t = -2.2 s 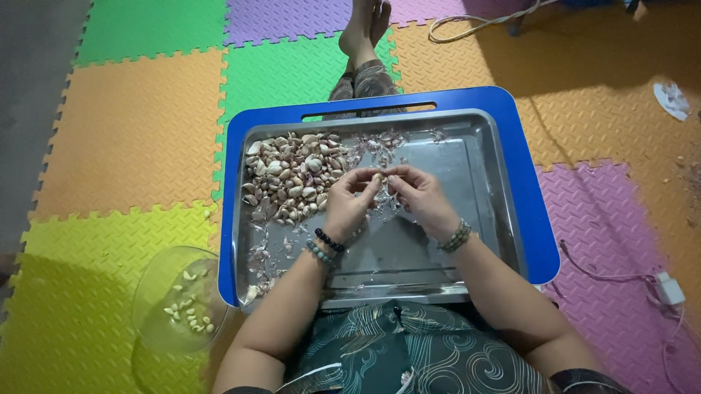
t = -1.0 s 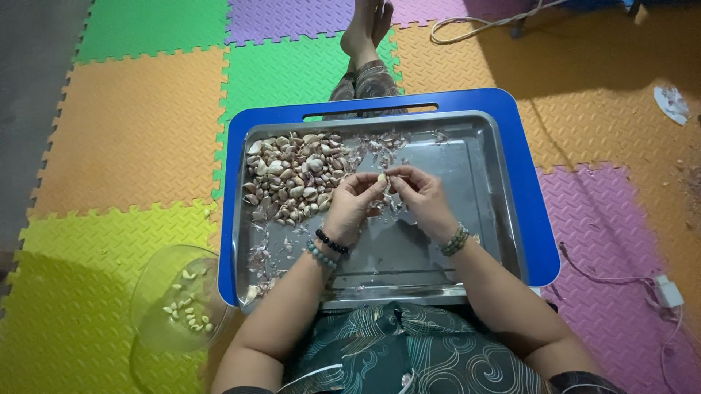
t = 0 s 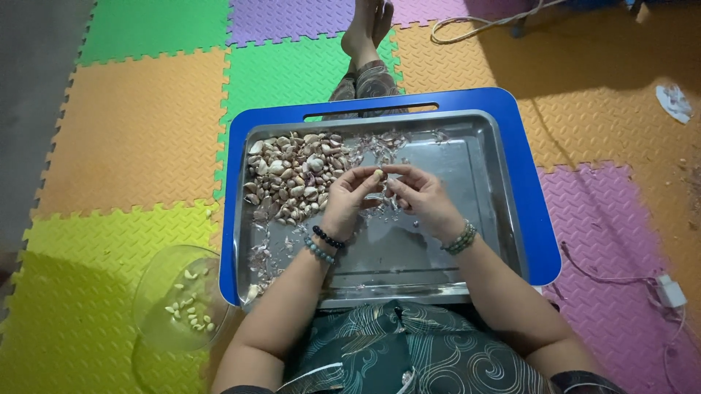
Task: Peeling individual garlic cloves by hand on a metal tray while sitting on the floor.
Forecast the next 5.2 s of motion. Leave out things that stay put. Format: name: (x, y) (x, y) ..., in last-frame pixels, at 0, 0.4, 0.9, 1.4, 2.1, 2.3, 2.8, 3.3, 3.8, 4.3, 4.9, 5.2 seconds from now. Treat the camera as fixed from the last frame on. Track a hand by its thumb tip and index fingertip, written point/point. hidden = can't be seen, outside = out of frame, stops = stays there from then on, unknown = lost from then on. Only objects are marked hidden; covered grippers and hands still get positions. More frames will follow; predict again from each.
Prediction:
right hand: (392, 180)/(385, 168) (393, 179)/(385, 171) (394, 178)/(392, 170) (389, 180)/(384, 169) (393, 180)/(386, 173) (397, 177)/(389, 172) (404, 169)/(398, 163) (390, 182)/(384, 173) (394, 180)/(386, 173) (393, 181)/(386, 175) (392, 184)/(386, 176) (397, 177)/(390, 170)

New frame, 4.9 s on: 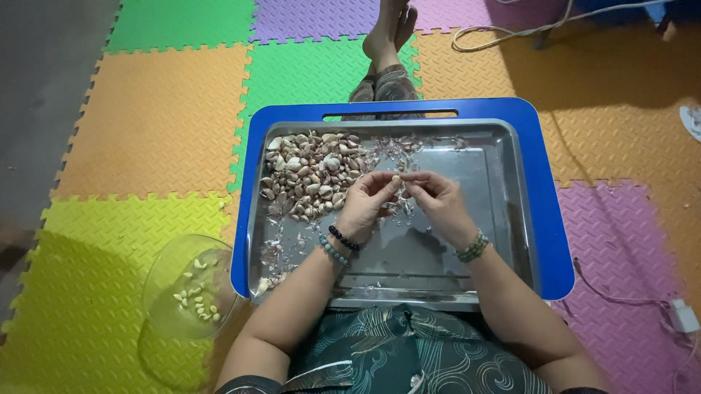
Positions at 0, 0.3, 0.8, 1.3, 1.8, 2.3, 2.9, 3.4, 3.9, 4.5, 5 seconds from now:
garlic clove: (395, 178) (395, 178) (375, 164) (195, 250) hidden hidden hidden hidden hidden hidden hidden
left hand: (399, 180)/(396, 178) (396, 180)/(394, 175) (365, 159)/(371, 158) (193, 249)/(191, 253) (238, 198)/(236, 197) (363, 197)/(362, 195) (394, 183)/(393, 174) (390, 191)/(390, 184) (392, 193)/(393, 185) (396, 191)/(396, 185) (386, 180)/(389, 171)
right hand: (409, 186)/(403, 178) (414, 179)/(408, 172) (400, 204)/(393, 196) (396, 220)/(386, 211) (395, 216)/(387, 209) (415, 185)/(409, 175) (425, 172)/(429, 170) (402, 189)/(397, 181) (405, 194)/(397, 183) (409, 190)/(401, 180) (409, 190)/(402, 180)

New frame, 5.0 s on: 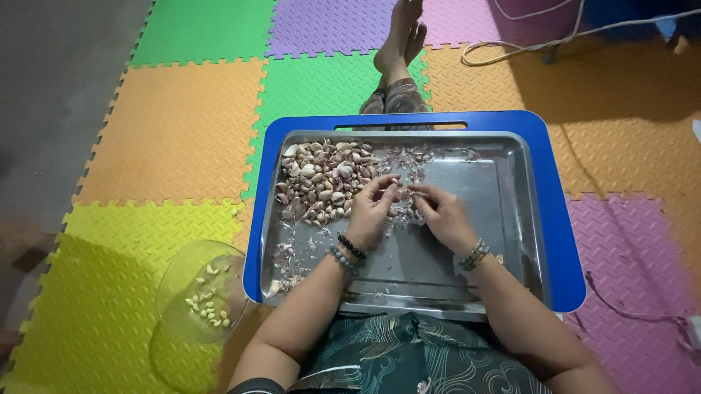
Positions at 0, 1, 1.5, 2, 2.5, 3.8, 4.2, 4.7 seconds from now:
garlic clove: (395, 182) (402, 189) (406, 185) (404, 185) (404, 184) (405, 193) stops
left hand: (395, 187)/(398, 179) (401, 190)/(398, 187) (403, 186)/(401, 183) (403, 186)/(402, 184) (403, 186)/(405, 185) (406, 201)/(403, 194) stops

